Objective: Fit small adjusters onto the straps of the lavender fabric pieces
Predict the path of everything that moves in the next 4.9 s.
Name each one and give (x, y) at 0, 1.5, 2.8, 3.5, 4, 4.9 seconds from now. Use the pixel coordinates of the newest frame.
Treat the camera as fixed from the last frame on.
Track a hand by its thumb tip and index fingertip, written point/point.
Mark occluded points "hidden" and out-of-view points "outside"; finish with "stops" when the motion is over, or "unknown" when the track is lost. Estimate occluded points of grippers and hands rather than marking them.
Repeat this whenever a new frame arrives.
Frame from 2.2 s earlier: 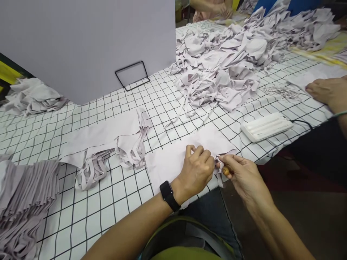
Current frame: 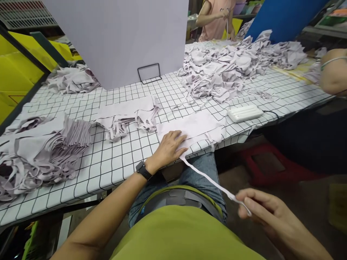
small orange-handled tool: hidden hidden hidden (194, 148) (189, 141) (191, 142)
left hand: (187, 148)/(188, 138) (198, 161)/(203, 164) (188, 143)/(190, 154) (179, 140)/(182, 142) (181, 138)/(182, 143) (182, 140)/(181, 145)
right hand: (241, 198)/(235, 201) (197, 159)/(194, 165) (190, 150)/(187, 148) (184, 137)/(189, 145) (181, 133)/(188, 140) (182, 135)/(189, 141)

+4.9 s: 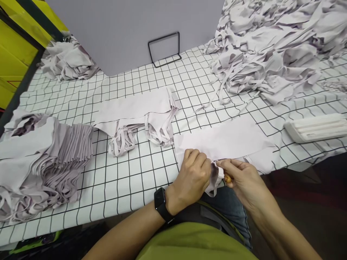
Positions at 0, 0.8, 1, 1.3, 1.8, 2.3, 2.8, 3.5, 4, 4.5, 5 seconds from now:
lavender strapped fabric top: (223, 146) (224, 146) (221, 151) (224, 150) (254, 155) hidden (131, 134) (137, 106) (127, 113) stops
lavender strapped fabric top: hidden hidden hidden hidden hidden hidden hidden hidden (226, 75) (204, 95) (259, 119)
small orange-handled tool: (228, 178) (234, 195) hidden hidden hidden hidden hidden hidden hidden hidden hidden
left hand: (210, 166)/(208, 171) (205, 172)/(207, 176) (188, 162)/(196, 161) (181, 140)/(182, 136) (181, 132)/(180, 130) (53, 108)/(74, 82) (67, 125)/(79, 117) (126, 104)/(135, 104) (181, 104)/(192, 103) (197, 44)/(200, 49) (241, 108)/(237, 151)
right hand: (214, 162)/(223, 172) (213, 177)/(226, 189) (257, 136)/(256, 142) (242, 119)/(251, 120) (341, 112)/(346, 104) unknown

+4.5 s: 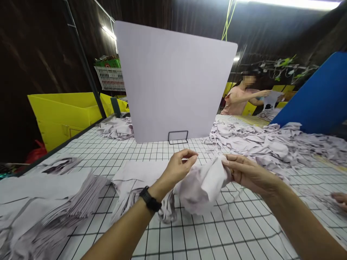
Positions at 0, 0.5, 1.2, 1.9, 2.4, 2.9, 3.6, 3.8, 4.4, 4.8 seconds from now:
lavender strapped fabric top: (202, 185) (228, 214) outside outside outside (241, 255) (253, 254) (252, 248) outside outside
left hand: (198, 156)/(200, 156) (217, 205)/(224, 239) (330, 236)/(281, 214) unknown
right hand: (221, 160)/(220, 167) (250, 186)/(250, 184) outside outside outside (304, 232)/(313, 258) (322, 242)/(307, 236) (332, 251)/(317, 246) unknown

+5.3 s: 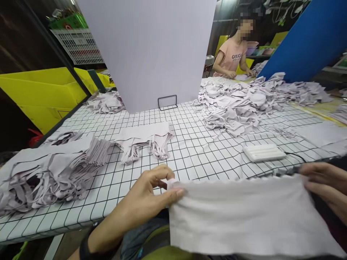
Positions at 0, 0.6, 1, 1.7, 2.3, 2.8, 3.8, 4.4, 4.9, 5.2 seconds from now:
lavender strapped fabric top: (241, 215) (208, 159) (203, 161) (202, 162) (203, 160) (208, 160) (204, 157) stops
small orange-handled tool: hidden hidden hidden hidden outside (272, 229) (238, 186) (230, 169) stops
left hand: (185, 189)/(172, 195) (204, 152)/(208, 154) (230, 165)/(234, 163) (230, 167)/(234, 163) (232, 166)/(238, 162) (247, 200)/(253, 201) (217, 166)/(217, 167) (218, 161)/(218, 164) (219, 159)/(217, 165) (218, 159)/(215, 165)
right hand: (284, 174)/(288, 168) (243, 162)/(243, 164) (237, 182)/(231, 187) (288, 259)/(276, 248) outside/(293, 245) (247, 196)/(238, 199) (230, 170)/(230, 177) (223, 156)/(225, 164) (222, 155)/(226, 164) (219, 156)/(224, 163)

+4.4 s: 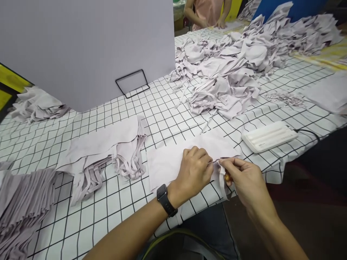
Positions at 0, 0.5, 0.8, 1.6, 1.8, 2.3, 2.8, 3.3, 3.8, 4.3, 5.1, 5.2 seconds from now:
lavender strapped fabric top: (191, 159) (190, 158) (190, 158) (196, 161) (195, 170) (192, 179) (190, 188) (189, 189) (191, 180) (189, 174) (191, 161) (190, 161)
small orange-handled tool: (228, 177) (227, 175) (226, 176) hidden hidden hidden hidden outside outside (198, 236) (190, 196) (190, 193)
left hand: (211, 163)/(211, 167) (212, 161)/(210, 168) (211, 161)/(208, 168) (200, 175)/(205, 173) (180, 187)/(185, 184) (185, 204)/(186, 191) (185, 208)/(189, 199) outside (194, 251)/outside (186, 231)/(184, 241) (177, 175)/(181, 179) (178, 176)/(181, 181)
right hand: (217, 158)/(220, 168) (215, 157)/(222, 167) (212, 158)/(220, 167) (220, 192)/(221, 192) (192, 224)/(192, 218) outside outside outside/(200, 246) (197, 253)/(191, 239) (188, 235)/(191, 231) (179, 176)/(186, 186) (178, 173)/(184, 183)

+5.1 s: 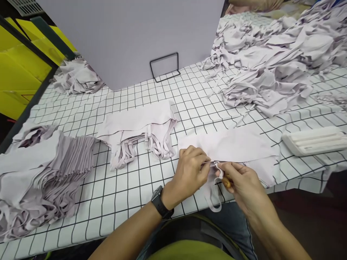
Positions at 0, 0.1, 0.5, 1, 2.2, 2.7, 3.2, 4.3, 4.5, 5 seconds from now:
lavender strapped fabric top: (228, 150) (227, 150) (227, 149) (228, 151) (207, 216) (136, 132) (141, 122) (131, 126) stops
lavender strapped fabric top: hidden hidden hidden hidden hidden hidden hidden (217, 163) (224, 166) (223, 179)
left hand: (208, 162)/(211, 167) (210, 163)/(212, 168) (210, 162)/(211, 169) (208, 167)/(206, 173) (136, 178)/(135, 178) (89, 126)/(93, 117) (105, 118)/(107, 112) (198, 146)/(204, 138) (204, 163)/(207, 167) (214, 161)/(212, 161)
right hand: (216, 162)/(220, 173) (216, 159)/(218, 170) (214, 160)/(218, 171) (208, 166)/(218, 179) unknown

